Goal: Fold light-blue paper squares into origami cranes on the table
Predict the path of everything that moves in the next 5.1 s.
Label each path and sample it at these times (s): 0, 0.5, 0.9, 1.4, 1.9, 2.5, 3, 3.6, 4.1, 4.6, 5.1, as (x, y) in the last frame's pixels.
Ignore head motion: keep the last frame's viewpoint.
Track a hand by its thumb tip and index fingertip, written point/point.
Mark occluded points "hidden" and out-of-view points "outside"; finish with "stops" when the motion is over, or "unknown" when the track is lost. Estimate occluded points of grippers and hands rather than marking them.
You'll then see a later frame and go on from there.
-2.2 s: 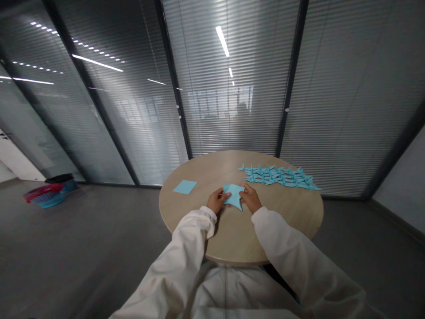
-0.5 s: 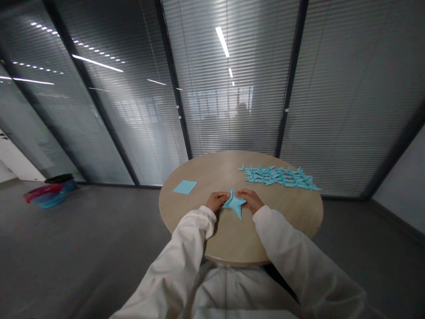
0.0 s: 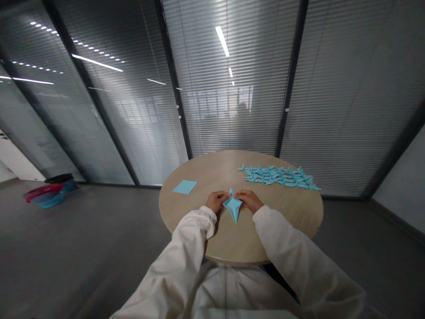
partly folded light-blue origami paper: (233, 205) (231, 209) (230, 209) (225, 197) (233, 202) (233, 207) (232, 210) (230, 202) (226, 189) (230, 185) (228, 185)
left hand: (233, 195)/(231, 200) (233, 197)/(230, 199) (231, 193)/(227, 200) (218, 186)/(219, 190) (230, 195)/(230, 192) (232, 197)/(230, 199) (232, 196)/(228, 197) (227, 191)/(223, 196) (225, 194)/(222, 194) (226, 189)/(224, 188) (229, 192)/(223, 184)
right hand: (234, 196)/(235, 197) (231, 200)/(233, 200) (230, 200)/(233, 201) (231, 196)/(230, 192) (234, 195)/(234, 194) (233, 197)/(234, 198) (231, 200)/(232, 202) (232, 198)/(230, 197) (233, 194)/(233, 188) (237, 189)/(237, 189) (237, 190)/(239, 181)

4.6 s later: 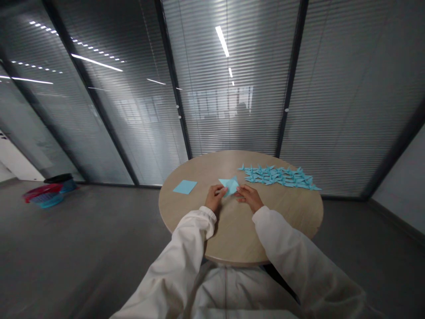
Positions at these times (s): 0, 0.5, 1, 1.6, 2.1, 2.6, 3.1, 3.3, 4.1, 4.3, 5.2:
partly folded light-blue origami paper: (230, 185) (228, 185) (228, 187) (228, 186) (229, 185) (230, 189) (230, 190) (230, 190) (229, 189) (229, 189) (227, 197)
left hand: (226, 189)/(224, 188) (229, 193)/(223, 184) (230, 194)/(224, 182) (228, 192)/(225, 182) (228, 191)/(218, 176) (226, 190)/(226, 186) stops

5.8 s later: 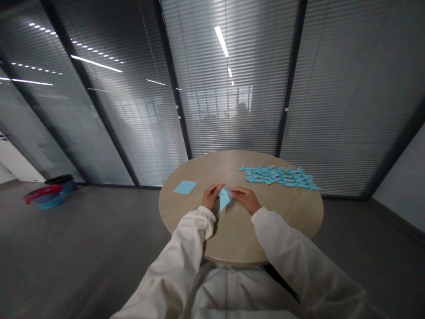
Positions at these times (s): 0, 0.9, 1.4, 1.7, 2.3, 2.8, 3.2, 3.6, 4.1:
partly folded light-blue origami paper: (224, 197) (227, 194) (225, 195) (226, 195) (230, 189) (229, 191) stops
left hand: (221, 187)/(223, 186) (224, 188)/(223, 183) (223, 187)/(224, 185) (224, 188)/(225, 186) (226, 190)/(225, 183) stops
right hand: (231, 196)/(229, 190) (233, 193)/(231, 188) (231, 195)/(229, 190) (231, 196)/(229, 192) (237, 188)/(236, 186) (233, 193)/(233, 188) stops

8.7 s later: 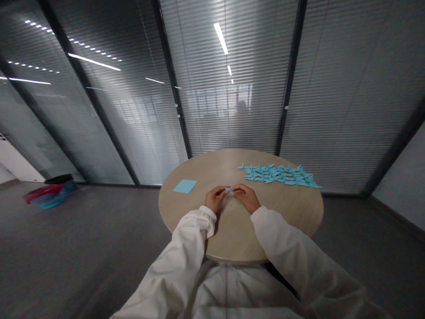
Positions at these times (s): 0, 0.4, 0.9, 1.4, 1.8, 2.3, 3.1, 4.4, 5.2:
left hand: (229, 191)/(230, 188) (228, 191)/(230, 187) (229, 192)/(231, 187) (231, 193)/(234, 188) (231, 193)/(233, 189) (229, 190)/(230, 189) (229, 191)/(227, 191) (229, 192)/(229, 197) (232, 194)/(231, 192)

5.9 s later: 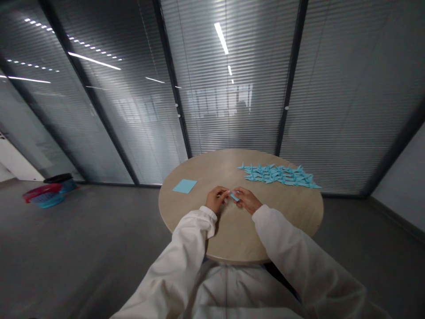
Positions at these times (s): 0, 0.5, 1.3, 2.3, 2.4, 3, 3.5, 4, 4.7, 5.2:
left hand: (231, 192)/(230, 194) (229, 191)/(229, 195) (231, 195)/(232, 198) (237, 201)/(236, 206) (236, 198)/(235, 204) (232, 195)/(231, 200) (231, 193)/(228, 197) (231, 194)/(228, 197) (234, 196)/(231, 200) (232, 194)/(231, 198)

